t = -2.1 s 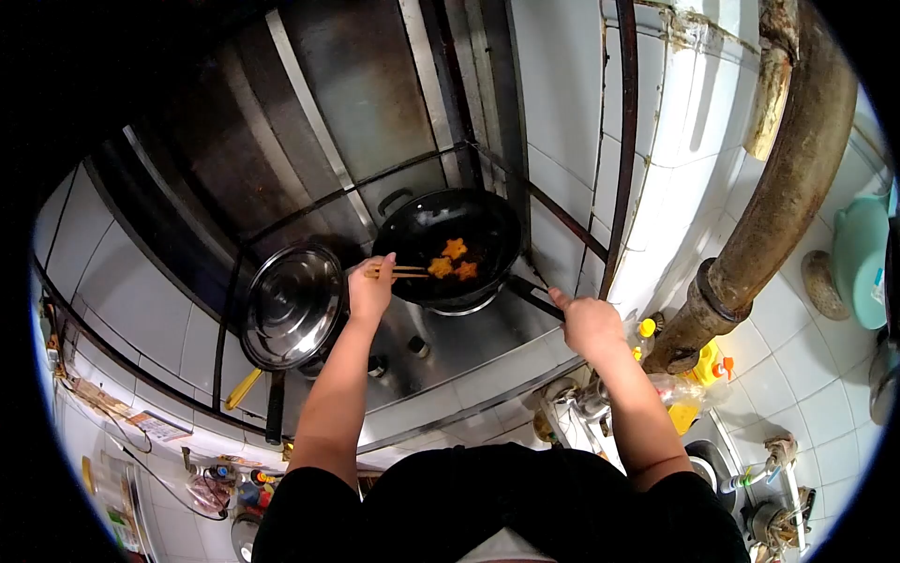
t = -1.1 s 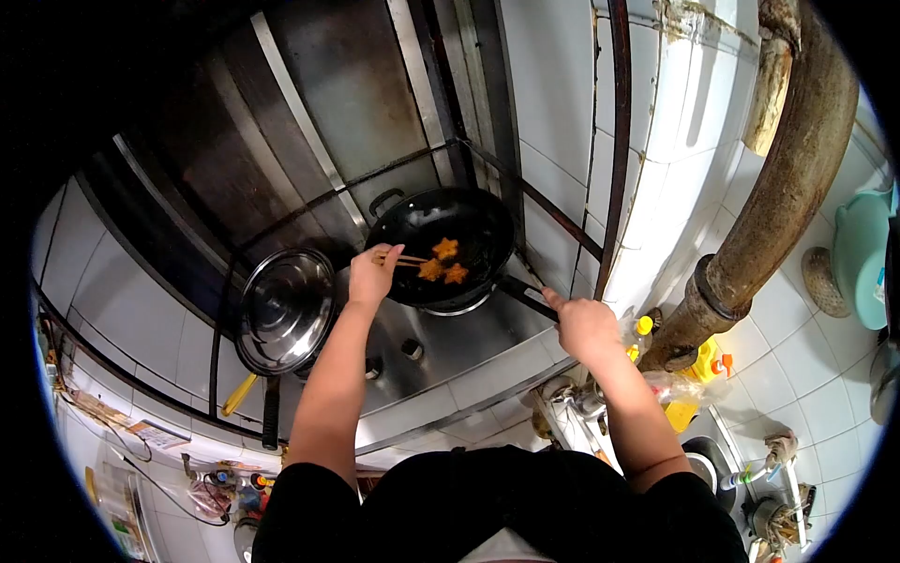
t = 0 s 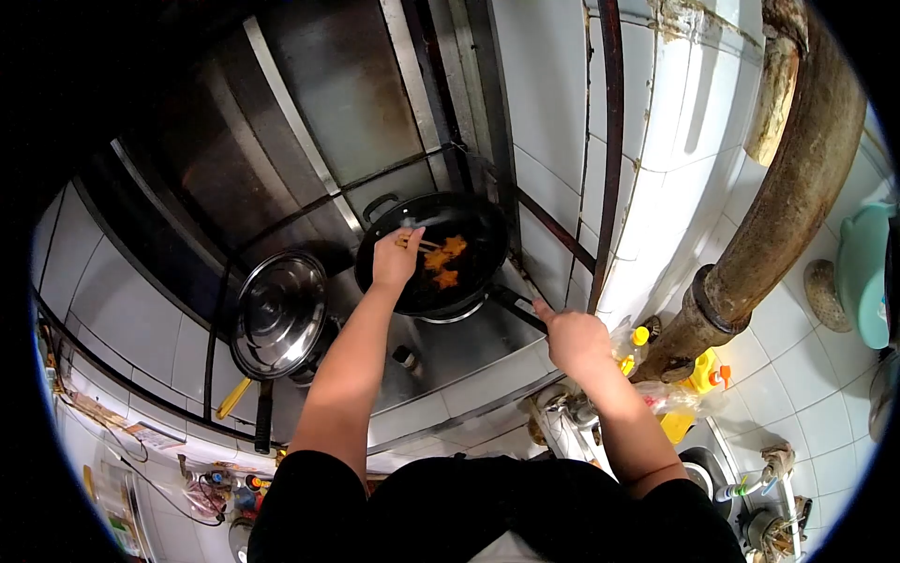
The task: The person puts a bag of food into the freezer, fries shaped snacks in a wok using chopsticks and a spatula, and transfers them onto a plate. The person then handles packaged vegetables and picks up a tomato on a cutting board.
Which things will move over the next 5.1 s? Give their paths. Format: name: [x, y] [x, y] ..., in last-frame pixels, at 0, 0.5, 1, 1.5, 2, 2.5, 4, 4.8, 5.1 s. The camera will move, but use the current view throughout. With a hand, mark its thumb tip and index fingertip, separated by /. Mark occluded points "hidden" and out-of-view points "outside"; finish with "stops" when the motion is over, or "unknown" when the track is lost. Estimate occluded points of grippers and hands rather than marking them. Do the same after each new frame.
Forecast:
pair of wooden chopsticks: [418, 245] [396, 253] [413, 245] [415, 250] [401, 277] [407, 338] [381, 351] [423, 277] [420, 274]
black wok with long handle: [432, 253] [442, 249] [439, 250] [443, 252] [435, 253] [427, 254] [419, 272] [438, 255] [438, 253]
left hand: [420, 230]/[414, 236] [395, 235]/[390, 245] [409, 230]/[407, 241] [416, 236]/[410, 246] [405, 269]/[401, 271] [412, 369]/[406, 361] [377, 368]/[374, 362] [423, 261]/[418, 265] [423, 256]/[418, 263]
right hand: [562, 335]/[542, 301] [562, 332]/[542, 301] [560, 331]/[542, 303] [552, 336]/[544, 302] [557, 333]/[543, 303] [549, 340]/[543, 303] [556, 362]/[571, 315] [537, 336]/[540, 308] [537, 337]/[539, 307]

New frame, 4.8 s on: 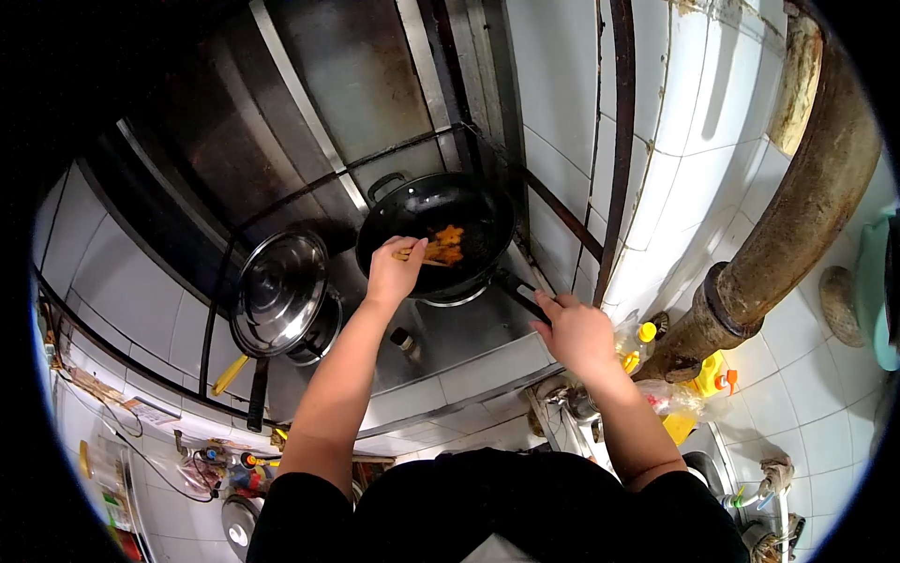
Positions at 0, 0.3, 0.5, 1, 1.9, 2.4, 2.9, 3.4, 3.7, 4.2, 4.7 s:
pair of wooden chopsticks: [422, 258] [420, 255] [414, 249] [386, 254] [371, 254] [351, 255] [361, 254] [366, 255] [383, 244] [427, 223] [403, 222]
star-shaped fried snack: [432, 251] [432, 251] [432, 251] [432, 251] [427, 254] [410, 254] [410, 257] [422, 252] stops
left hand: [423, 241]/[418, 245] [423, 236]/[418, 243] [405, 224]/[409, 242] [364, 226]/[376, 245] [346, 228]/[357, 247] [316, 232]/[331, 250] [342, 230]/[350, 247] [343, 228]/[353, 247] [378, 226]/[378, 241] [432, 211]/[425, 215] [380, 198]/[389, 212]

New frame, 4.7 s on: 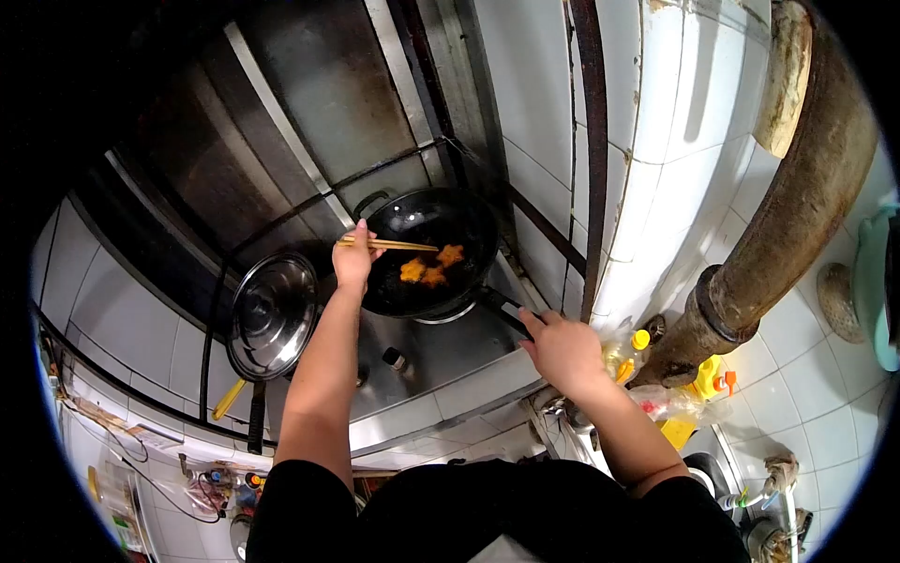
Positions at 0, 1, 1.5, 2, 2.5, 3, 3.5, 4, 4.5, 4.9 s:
pair of wooden chopsticks: [387, 243] [383, 269] [371, 266] [352, 279] [370, 283] [350, 341] [345, 345] [351, 346] [366, 350] [281, 386]
left hand: [362, 221]/[373, 234] [382, 248]/[378, 260] [349, 242]/[359, 259] [324, 255]/[335, 270] [362, 264]/[367, 276] [344, 351]/[343, 344] [345, 359]/[344, 352] [355, 364]/[352, 357] [365, 361]/[365, 354] [269, 406]/[280, 402]
right hand: [526, 346]/[526, 312] [526, 345]/[527, 312] [526, 346]/[528, 313] [526, 346]/[526, 312] [527, 344]/[526, 314] [532, 358]/[538, 311] [533, 395]/[553, 341] [533, 384]/[549, 331] [524, 370]/[535, 322] [389, 357]/[366, 313]

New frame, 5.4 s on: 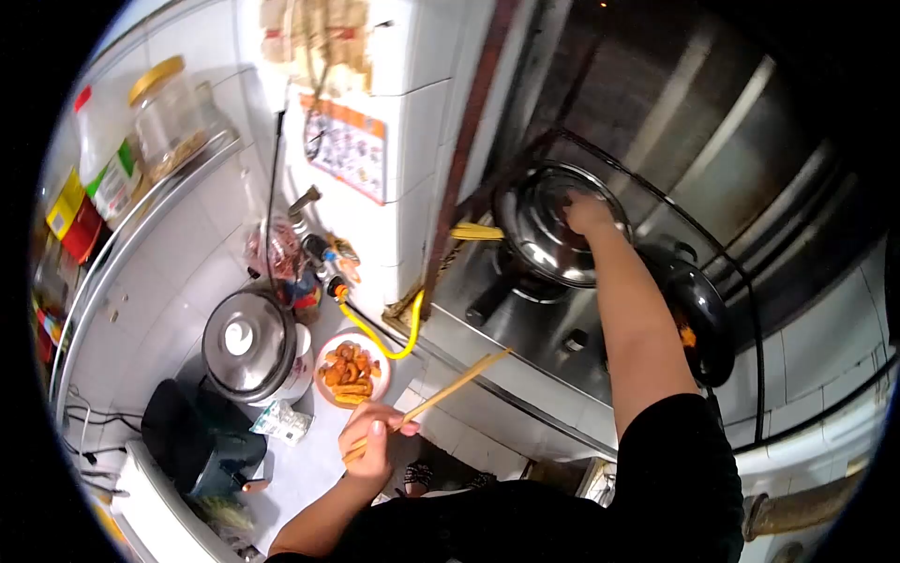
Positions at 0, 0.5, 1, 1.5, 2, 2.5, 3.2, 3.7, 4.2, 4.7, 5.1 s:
pair of wooden chopsticks: [429, 403] [391, 442] [328, 527] hidden hidden hidden hidden hidden hidden outside [717, 378]
large steel lid with black knob: [562, 222] [609, 222] [607, 319] [209, 544] [181, 458] [186, 436] [189, 434] [186, 425] [186, 425] [186, 425] hidden
left hand: [377, 421]/[399, 422] [339, 469]/[364, 463] [306, 539]/[324, 535] unknown
right hand: [567, 207]/[571, 193] [628, 196]/[629, 190] [682, 340]/[691, 308] outside [161, 471]/[152, 455] [169, 449]/[161, 436] [173, 450]/[158, 424] [168, 462]/[149, 434] [280, 511]/[267, 496] [631, 539]/[659, 531] [717, 462]/[743, 451]

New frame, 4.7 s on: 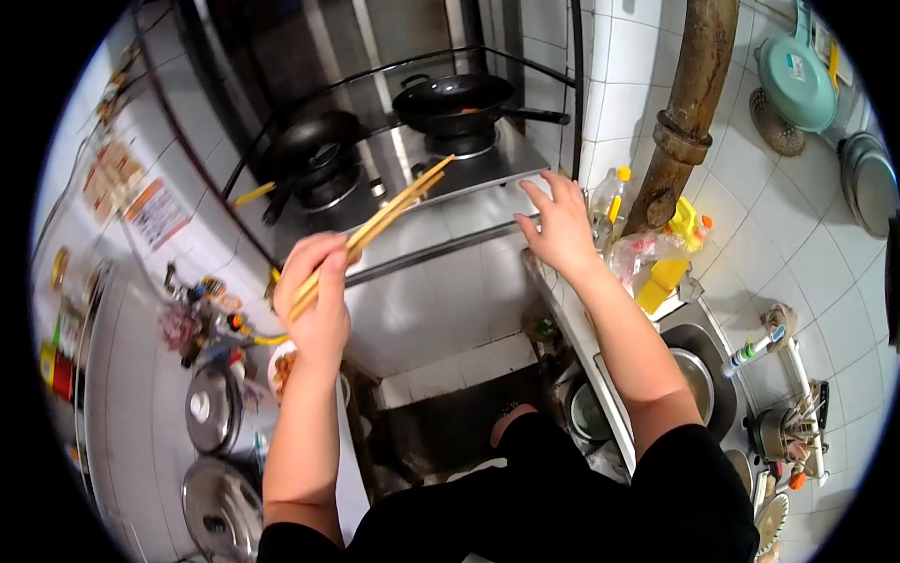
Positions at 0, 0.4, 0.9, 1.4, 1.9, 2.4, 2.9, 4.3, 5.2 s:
pair of wooden chopsticks: [370, 232] [439, 83] [441, 89] [433, 82] [430, 76] [444, 57] [426, 75] [457, 68] [421, 72]
black wok with long handle: [453, 104] [453, 104] [455, 102] [458, 94] [458, 82] [461, 94] stops
star-shaped fried snack: hidden [470, 106] [470, 106] [470, 106] [470, 106] [470, 106] [470, 106] [473, 106] [446, 110]
star-shaped fried snack: hidden [461, 117] [461, 117] [460, 113] [459, 104] [471, 84] hidden [468, 99] [444, 99]
left hand: [332, 253]/[340, 240] [438, 75]/[434, 80] [444, 77]/[441, 86] [429, 63]/[429, 77] [433, 60]/[431, 73] [448, 43]/[445, 53] [424, 61]/[424, 70] [464, 53]/[457, 60] [425, 56]/[420, 65]
right hand: [523, 217]/[526, 181] [545, 119]/[552, 91] [539, 123]/[545, 107] [538, 120]/[543, 106] [536, 104]/[544, 87] [427, 178]/[436, 167] [416, 176]/[426, 167] [478, 125]/[491, 111] [532, 120]/[544, 113]

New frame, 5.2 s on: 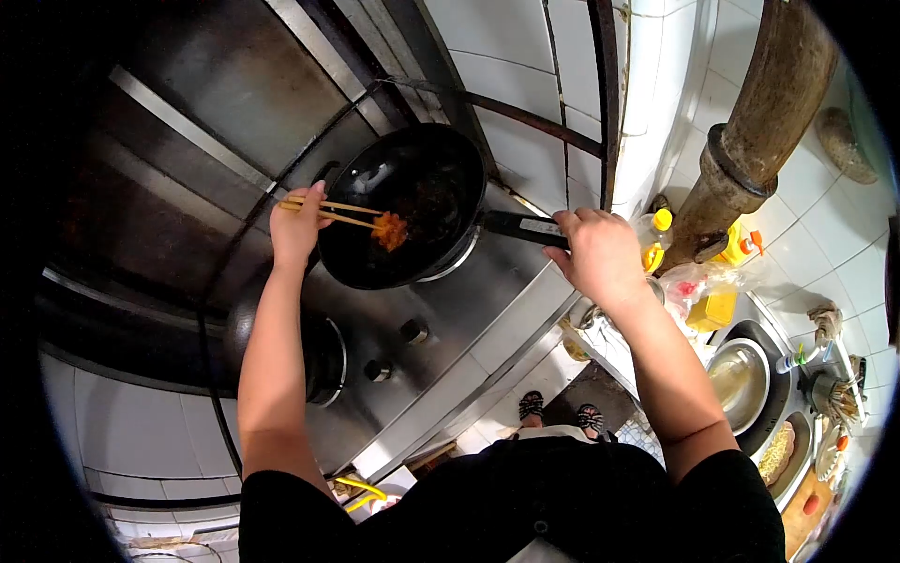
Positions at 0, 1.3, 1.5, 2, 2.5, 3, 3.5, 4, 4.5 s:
pair of wooden chopsticks: [332, 210] [326, 243] [321, 251] [371, 283] [393, 280] [378, 278] [380, 281] [375, 283] [376, 290]
star-shaped fried snack: [384, 235] [366, 199] [352, 194] [407, 225] [401, 226] [366, 223] [368, 223] [364, 225] [366, 232]
star-shaped fried snack: [395, 227] [384, 183] [368, 175] [426, 209] [415, 205] [371, 200] [372, 201] [368, 204] [371, 211]
star-shaped fried snack: [390, 231] [376, 191] [361, 183] [419, 218] [410, 216] [370, 214] [373, 215] [368, 218] [370, 224]
left hand: [320, 183]/[323, 197] [280, 264]/[303, 260] [277, 282]/[302, 269] [325, 306]/[352, 299] [354, 330]/[378, 314] [356, 338]/[376, 318] [360, 343]/[379, 318] [354, 347]/[373, 325] [353, 352]/[372, 329]
right hand: [554, 252]/[569, 230] [555, 252]/[573, 235] [555, 252]/[572, 234] [571, 258]/[578, 226] [577, 258]/[584, 226] [579, 259]/[571, 222] [590, 251]/[565, 217] stops

